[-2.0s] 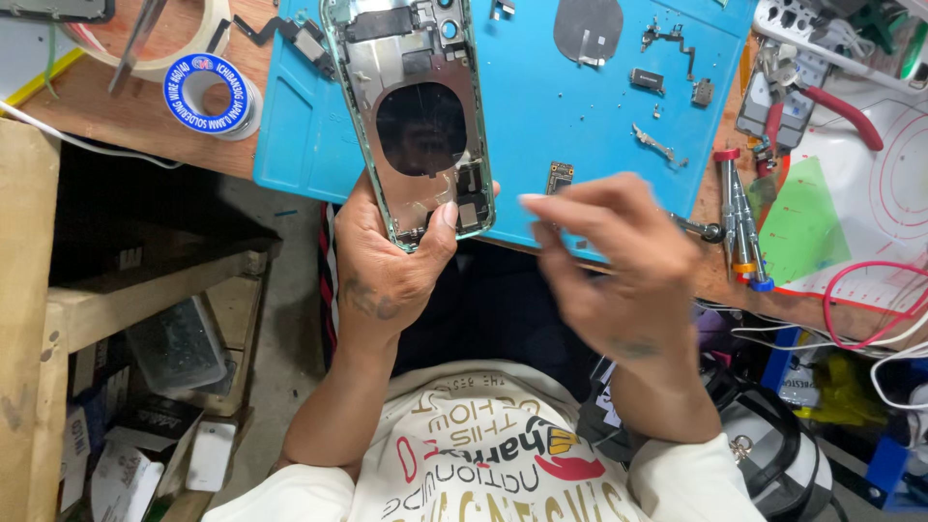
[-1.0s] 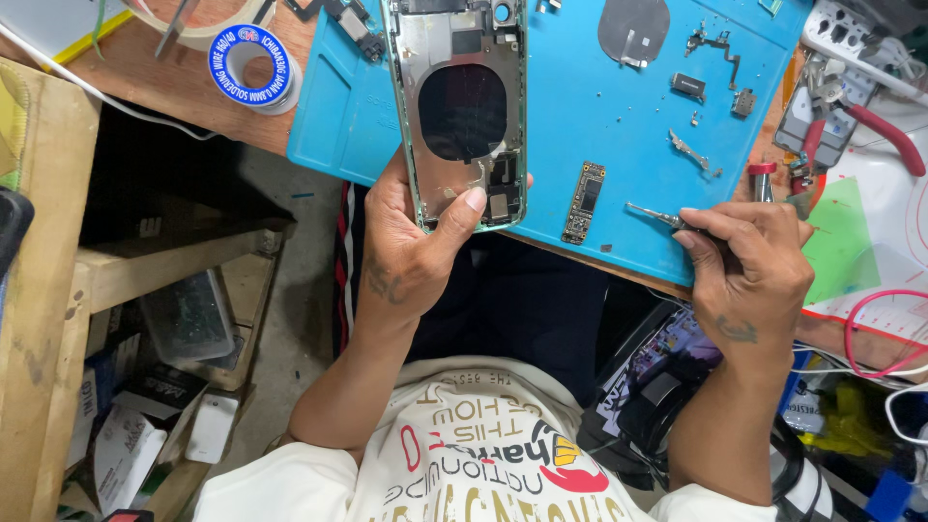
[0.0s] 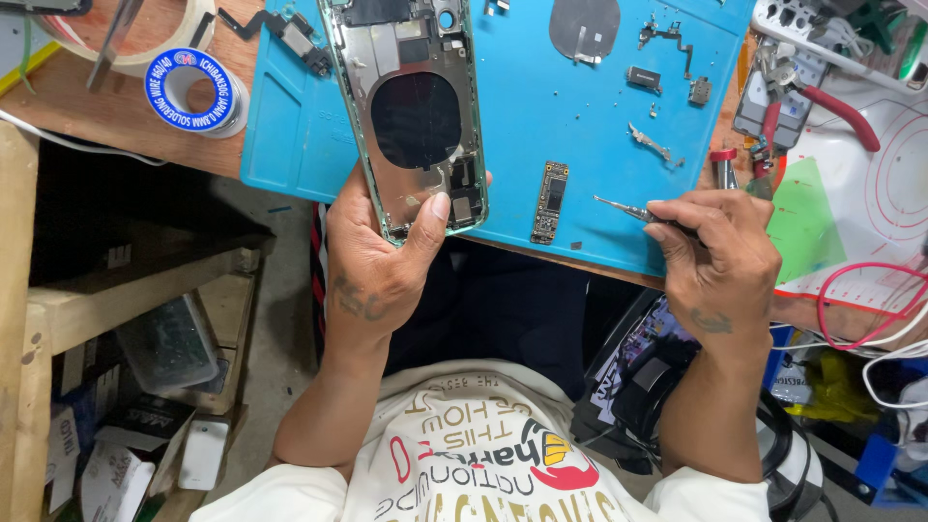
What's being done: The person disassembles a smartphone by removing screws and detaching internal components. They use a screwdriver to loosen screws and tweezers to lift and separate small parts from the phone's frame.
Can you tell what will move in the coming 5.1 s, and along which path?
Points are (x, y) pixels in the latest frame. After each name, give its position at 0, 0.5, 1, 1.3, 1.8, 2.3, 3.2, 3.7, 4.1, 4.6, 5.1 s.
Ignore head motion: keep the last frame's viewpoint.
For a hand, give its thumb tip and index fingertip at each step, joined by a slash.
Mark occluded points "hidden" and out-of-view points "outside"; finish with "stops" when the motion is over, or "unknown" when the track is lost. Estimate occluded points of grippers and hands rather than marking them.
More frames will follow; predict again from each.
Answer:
green smartphone housing: (409, 107) (444, 97) (458, 101) (459, 102) (459, 104) (470, 109) (477, 114) (481, 121) (490, 121) (484, 119) (476, 120)
left hand: (441, 198)/(444, 155) (473, 190)/(462, 135) (484, 190)/(474, 139) (483, 194)/(473, 138) (479, 196)/(473, 139) (481, 205)/(478, 156) (495, 209)/(477, 155) (424, 185)/(465, 191) (447, 190)/(485, 202) (453, 191)/(486, 211) (454, 184)/(479, 217)

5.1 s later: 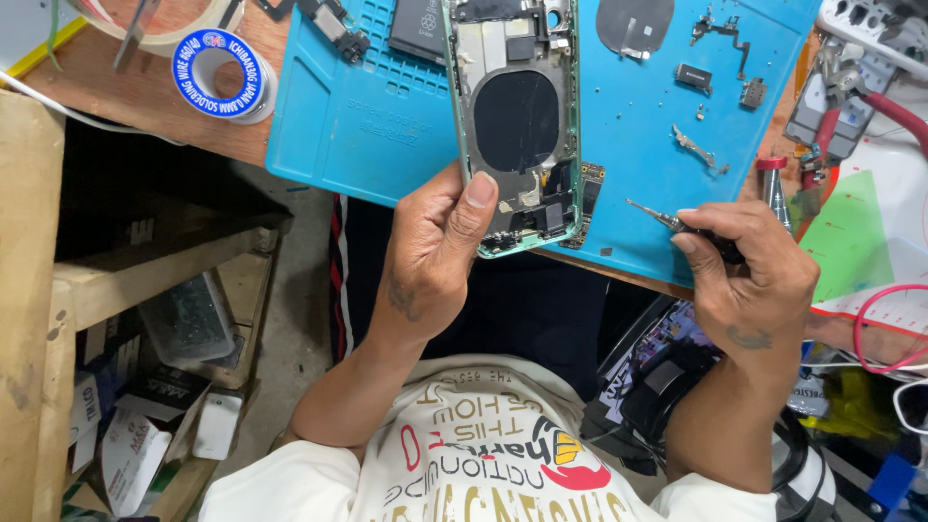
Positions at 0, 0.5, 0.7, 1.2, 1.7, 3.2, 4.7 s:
green smartphone housing: (513, 113) (516, 108) (514, 107) (490, 96) (461, 88) (483, 95) (489, 94)
left hand: (485, 180)/(508, 215) (482, 176)/(505, 208) (478, 183)/(516, 180) (452, 163)/(489, 175) (426, 169)/(479, 126) (447, 175)/(481, 194) (450, 175)/(499, 155)

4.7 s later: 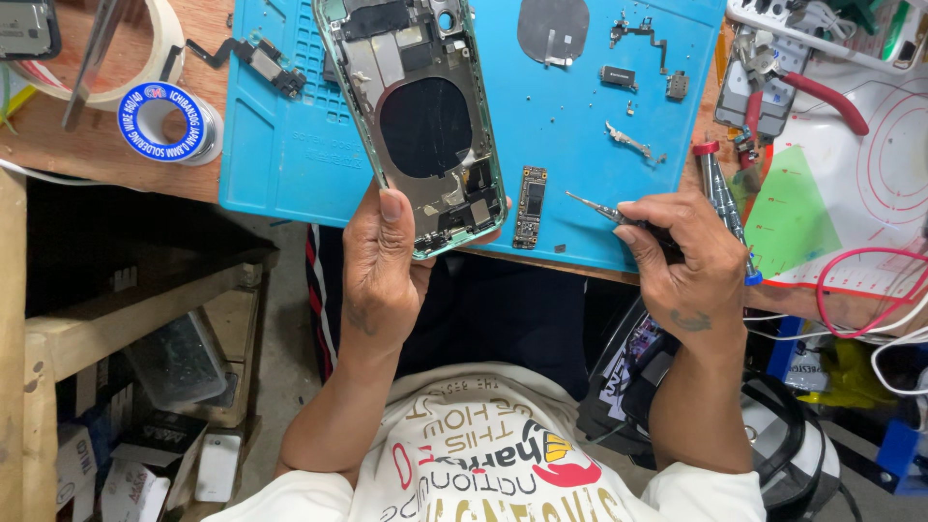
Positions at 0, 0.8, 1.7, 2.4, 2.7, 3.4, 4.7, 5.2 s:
green smartphone housing: (418, 116) (418, 123) (420, 122) (419, 122) (419, 120) (413, 125) (426, 131) (432, 132)
left hand: (390, 194)/(439, 170) (392, 200)/(440, 176) (398, 192)/(444, 166) (389, 204)/(431, 155) (387, 199)/(442, 168) (426, 202)/(443, 152) (483, 228)/(452, 166) (483, 230)/(456, 170)

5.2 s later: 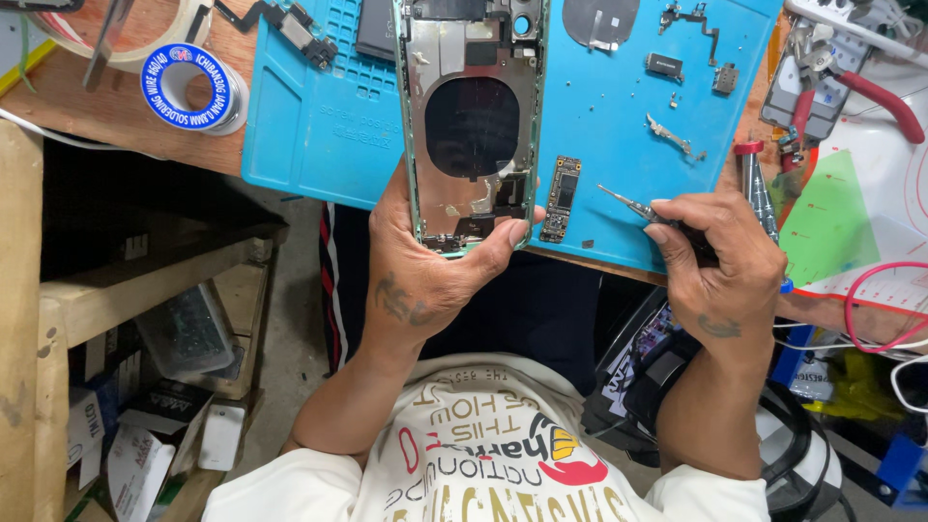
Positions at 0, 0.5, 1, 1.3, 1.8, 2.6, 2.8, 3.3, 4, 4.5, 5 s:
green smartphone housing: (471, 116) (473, 119) (470, 116) (474, 118) (484, 121) (489, 126) (488, 126) (475, 120) (476, 121) (474, 119) (468, 115)
black-handled metal tweezers: (657, 216) (655, 218) (655, 219) (658, 221) (654, 222) (656, 216) (663, 211) (673, 207) (675, 205) (677, 196) (688, 185)
left hand: (516, 224)/(494, 159) (517, 225)/(495, 161) (510, 213)/(495, 155) (508, 206)/(490, 160) (508, 217)/(488, 157) (508, 212)/(489, 159) (508, 209)/(495, 160) (504, 202)/(496, 161) stops
right hand: (647, 221)/(665, 211) (647, 222)/(664, 212) (647, 223)/(666, 213) (654, 224)/(672, 214) (652, 225)/(669, 214) (653, 220)/(673, 210) (662, 215)/(680, 208) (665, 213)/(682, 204) (651, 225)/(691, 191) (642, 211)/(683, 172) (676, 198)/(699, 172)

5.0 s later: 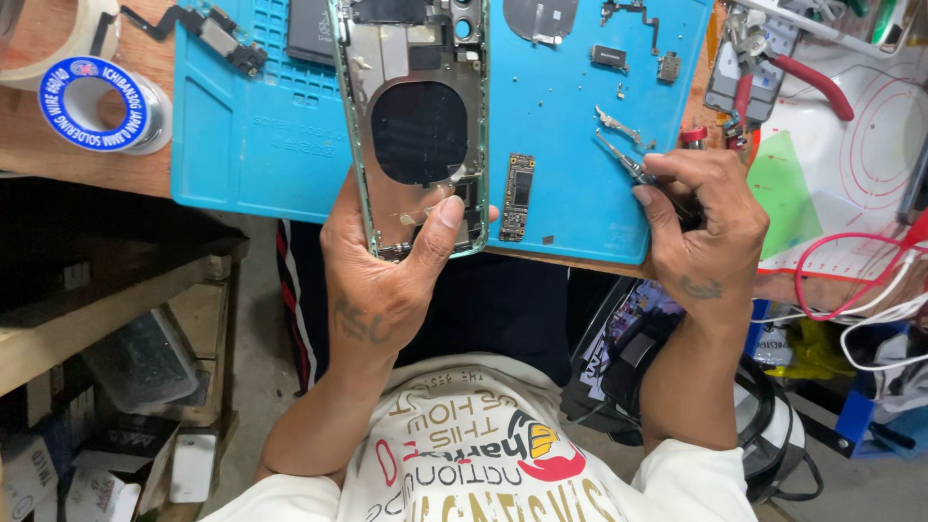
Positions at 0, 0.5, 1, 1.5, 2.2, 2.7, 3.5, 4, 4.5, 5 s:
green smartphone housing: (415, 119) (419, 116) (417, 115) (418, 118) (415, 117) (429, 124) (446, 126) (453, 127) (454, 130) (439, 130)
black-handled metal tweezers: (645, 177) (657, 217) (670, 209) (666, 203) (656, 225) stops
left hand: (454, 204)/(445, 158) (457, 203)/(445, 157) (457, 201)/(444, 157) (458, 203)/(448, 160) (458, 205)/(450, 163) (453, 206)/(444, 163) (431, 242)/(430, 144) (434, 225)/(437, 146) (434, 223)/(438, 147) (427, 227)/(427, 147)
right hand: (636, 189)/(656, 161) (642, 223)/(665, 202) (635, 227)/(667, 193) (629, 221)/(664, 186) (620, 211)/(660, 189) (514, 234)/(525, 213) (476, 239)/(482, 208) (482, 238)/(481, 206) (489, 240)/(475, 219) (467, 274)/(460, 216)

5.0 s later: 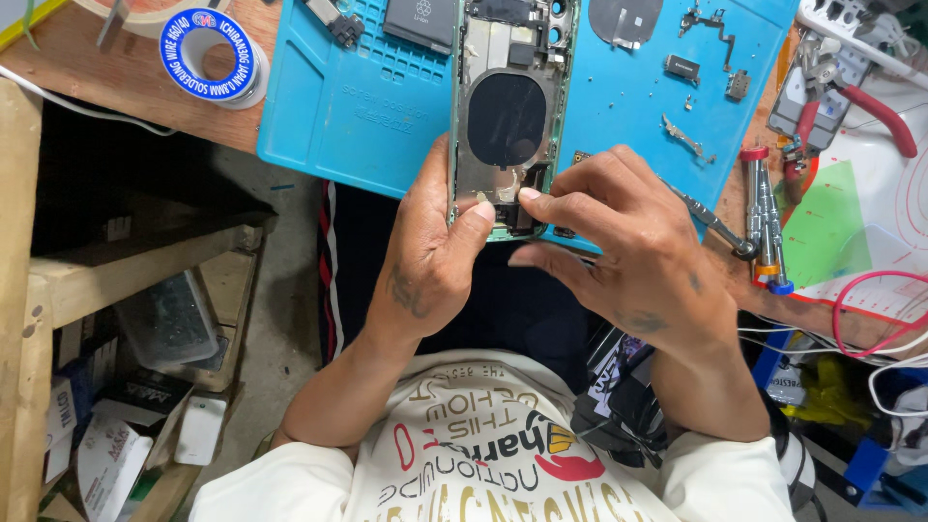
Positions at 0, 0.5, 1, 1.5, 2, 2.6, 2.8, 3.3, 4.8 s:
green smartphone housing: (509, 110) (506, 112) (494, 104) (484, 96) (484, 97) (484, 98) (490, 101) (499, 107) (491, 108)
left hand: (484, 205)/(493, 127) (516, 206)/(498, 140) (514, 203)/(498, 138) (512, 195)/(499, 128) (511, 194)/(497, 126) (510, 193)/(494, 130) (516, 198)/(494, 132) (516, 205)/(487, 137) (514, 190)/(495, 142)
right hand: (515, 257)/(521, 196) (518, 248)/(539, 193) (624, 226)/(649, 207) (678, 199)/(698, 176) (685, 209)/(711, 184) (683, 215)/(713, 191) (654, 223)/(681, 203) (552, 220)/(568, 196) (542, 203)/(566, 170)

